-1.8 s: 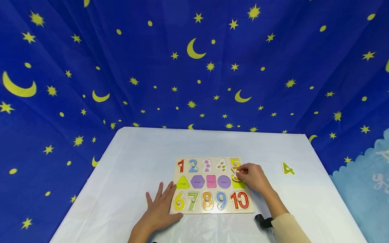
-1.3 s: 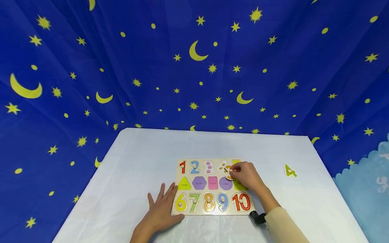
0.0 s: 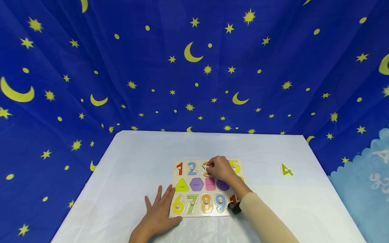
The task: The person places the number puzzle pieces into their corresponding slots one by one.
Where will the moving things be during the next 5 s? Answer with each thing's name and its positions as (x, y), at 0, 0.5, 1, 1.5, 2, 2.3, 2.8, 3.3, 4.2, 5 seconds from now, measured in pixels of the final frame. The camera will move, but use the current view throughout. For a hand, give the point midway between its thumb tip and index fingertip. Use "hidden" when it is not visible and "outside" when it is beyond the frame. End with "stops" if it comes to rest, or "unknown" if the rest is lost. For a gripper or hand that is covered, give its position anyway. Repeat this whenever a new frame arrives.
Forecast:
right hand: (206, 168) (205, 169) (204, 168) (207, 167) (212, 169) (217, 169) (224, 168) (235, 169) (254, 167) (276, 166)

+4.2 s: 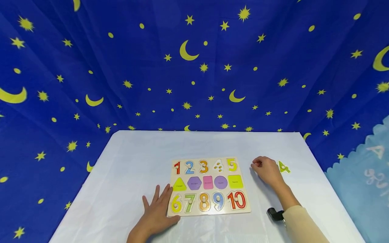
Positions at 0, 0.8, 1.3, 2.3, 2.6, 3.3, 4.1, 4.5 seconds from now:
green number 4 puzzle piece: (284, 167) hidden hidden (281, 166) (281, 166) (266, 162) (255, 163) (250, 163)
right hand: (252, 165) (273, 163) (279, 164) (283, 167) (282, 167) (268, 163) (257, 164) (251, 164)

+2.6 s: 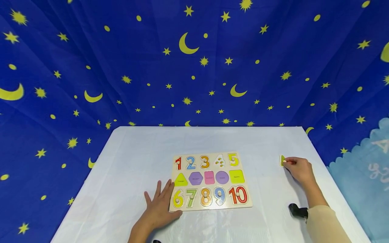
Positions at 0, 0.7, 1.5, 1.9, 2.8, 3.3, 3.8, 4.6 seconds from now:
green number 4 puzzle piece: (283, 161) (267, 157) (257, 158) (251, 158) (236, 158) (227, 159) (220, 160) (218, 161)
right hand: (284, 162) (270, 158) (258, 159) (252, 159) (237, 159) (227, 160) (220, 161) (217, 163)

